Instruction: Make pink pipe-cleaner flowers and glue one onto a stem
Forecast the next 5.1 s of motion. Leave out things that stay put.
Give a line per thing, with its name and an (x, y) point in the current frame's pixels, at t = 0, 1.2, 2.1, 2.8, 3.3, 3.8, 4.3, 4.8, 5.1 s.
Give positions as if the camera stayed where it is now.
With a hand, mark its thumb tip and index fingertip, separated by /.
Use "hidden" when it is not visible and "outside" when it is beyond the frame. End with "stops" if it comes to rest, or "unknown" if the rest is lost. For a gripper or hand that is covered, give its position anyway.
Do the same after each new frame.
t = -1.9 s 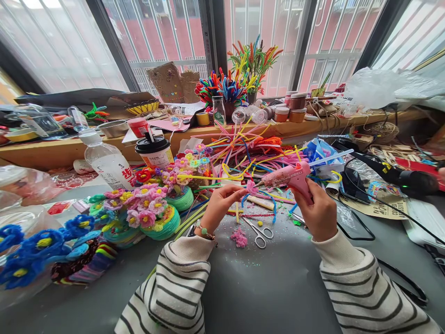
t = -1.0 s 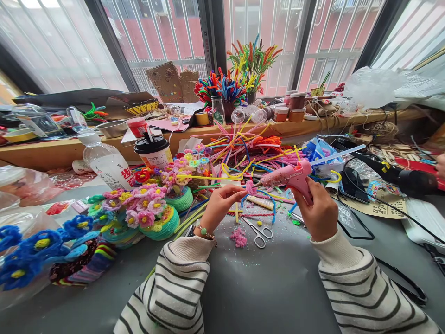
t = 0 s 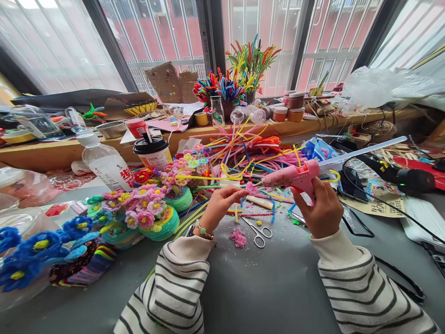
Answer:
pink pipe-cleaner flower: (251, 188) (251, 188) (250, 188) (250, 188) (250, 188) (249, 187) (236, 183) (225, 171) (224, 171)
left hand: (245, 193)/(249, 195) (245, 193)/(248, 195) (246, 195)/(248, 195) (247, 196)/(247, 194) (246, 195)/(248, 194) (246, 193)/(247, 193) (232, 190)/(234, 194) (224, 180)/(226, 178) (224, 181)/(226, 178)
right hand: (293, 191)/(306, 177) (294, 190)/(302, 176) (292, 190)/(301, 177) (293, 190)/(302, 176) (294, 191)/(304, 176) (292, 192)/(304, 177) (289, 189)/(307, 175) (305, 186)/(300, 184) (303, 190)/(296, 180)

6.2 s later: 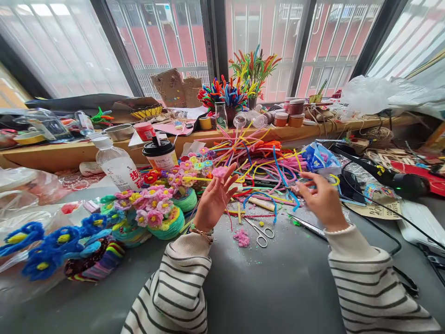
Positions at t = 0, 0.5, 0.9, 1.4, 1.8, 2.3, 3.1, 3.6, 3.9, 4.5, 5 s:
pink pipe-cleaner flower: (220, 173) (219, 172) (219, 171) (224, 172) (225, 173) (248, 184) (258, 196) stops
small yellow pom-pom: (261, 224) (261, 224) (261, 224) (261, 223) (260, 208) (268, 193) (268, 191) (264, 197) stops
left hand: (220, 180)/(226, 179) (220, 180)/(222, 182) (221, 178)/(221, 182) (225, 180)/(226, 180) (229, 182)/(230, 182) (242, 191)/(245, 193) (254, 201)/(254, 203) stops
right hand: (298, 184)/(299, 175) (268, 185)/(262, 189) (276, 191)/(274, 189) (263, 227)/(261, 223) (260, 209)/(261, 210) (270, 195)/(267, 193) (272, 194)/(270, 190) (268, 197)/(274, 183) (268, 198)/(272, 185) (267, 199)/(270, 187) (269, 195)/(271, 193)

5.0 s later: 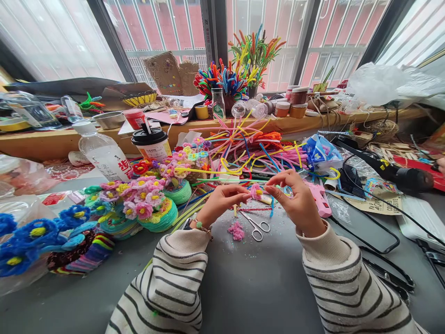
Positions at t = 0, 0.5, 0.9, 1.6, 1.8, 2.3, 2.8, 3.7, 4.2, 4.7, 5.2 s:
right hand: (266, 189)/(268, 186) (262, 194)/(263, 191) (261, 192)/(263, 192) (261, 192)/(261, 189) (263, 191)/(261, 189) (261, 191)/(261, 190) (260, 192)/(260, 190) stops

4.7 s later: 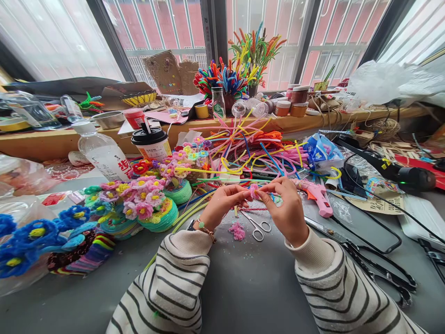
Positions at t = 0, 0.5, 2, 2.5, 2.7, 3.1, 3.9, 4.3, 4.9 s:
pink pipe-cleaner flower: (253, 192) (253, 192) (255, 194) (264, 184) (252, 192) (234, 183) (230, 183) (226, 182) (227, 179)
small yellow pom-pom: hidden hidden (256, 195) (265, 185) (252, 193) (234, 185) hidden hidden hidden
left hand: (251, 193)/(250, 197) (251, 193)/(250, 197) (249, 194)/(251, 199) (244, 184)/(252, 194) (246, 183)/(255, 193) (227, 175)/(232, 177) (231, 178)/(231, 174) (225, 175)/(225, 176) (230, 184)/(233, 180)
right hand: (260, 191)/(259, 191) (260, 192)/(260, 192) (262, 190)/(257, 191) (270, 183)/(267, 180) (260, 191)/(256, 189) (284, 176)/(281, 176) (269, 187)/(260, 184) (260, 195)/(258, 195) (266, 188)/(261, 184)

